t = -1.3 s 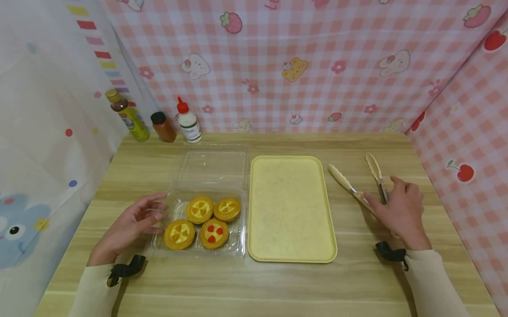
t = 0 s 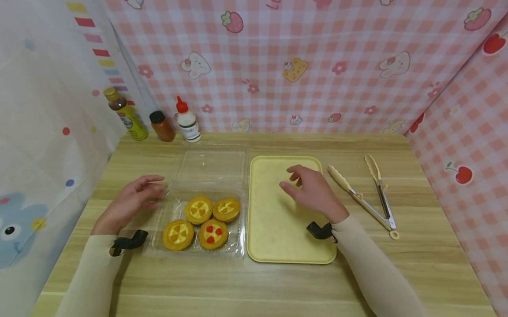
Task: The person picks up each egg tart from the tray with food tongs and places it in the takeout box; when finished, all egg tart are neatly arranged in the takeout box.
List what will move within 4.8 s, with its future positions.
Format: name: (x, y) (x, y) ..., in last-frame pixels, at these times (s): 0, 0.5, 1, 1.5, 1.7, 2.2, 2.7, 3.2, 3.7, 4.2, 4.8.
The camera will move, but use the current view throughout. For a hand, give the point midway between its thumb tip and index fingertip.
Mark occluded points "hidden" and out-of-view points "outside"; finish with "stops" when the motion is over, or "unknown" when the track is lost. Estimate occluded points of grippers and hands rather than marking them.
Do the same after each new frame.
clear plastic hinged takeout box: (204, 203) (204, 203) (204, 203) (203, 199) (202, 199) (200, 202) (198, 209) (196, 216) (196, 219) (197, 221) (197, 223)
left hand: (165, 181) (171, 181) (173, 181) (172, 182) (171, 182) (167, 183) (162, 182) (161, 186) (157, 196) (155, 211) (152, 223)
right hand: (282, 177) (253, 178) (243, 181) (241, 178) (242, 179) (244, 176) (244, 180) (242, 187) (243, 195) (243, 209) (241, 223)

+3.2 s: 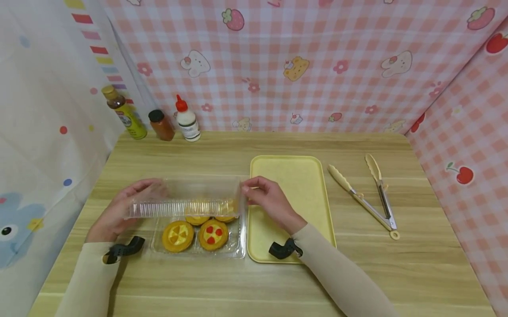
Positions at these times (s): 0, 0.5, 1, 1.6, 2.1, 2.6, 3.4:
left hand: (160, 186) (156, 196) (155, 211) (151, 223) (151, 227) (155, 224) (157, 221)
right hand: (242, 186) (243, 194) (243, 209) (241, 223) (241, 242) (242, 237) (243, 235)

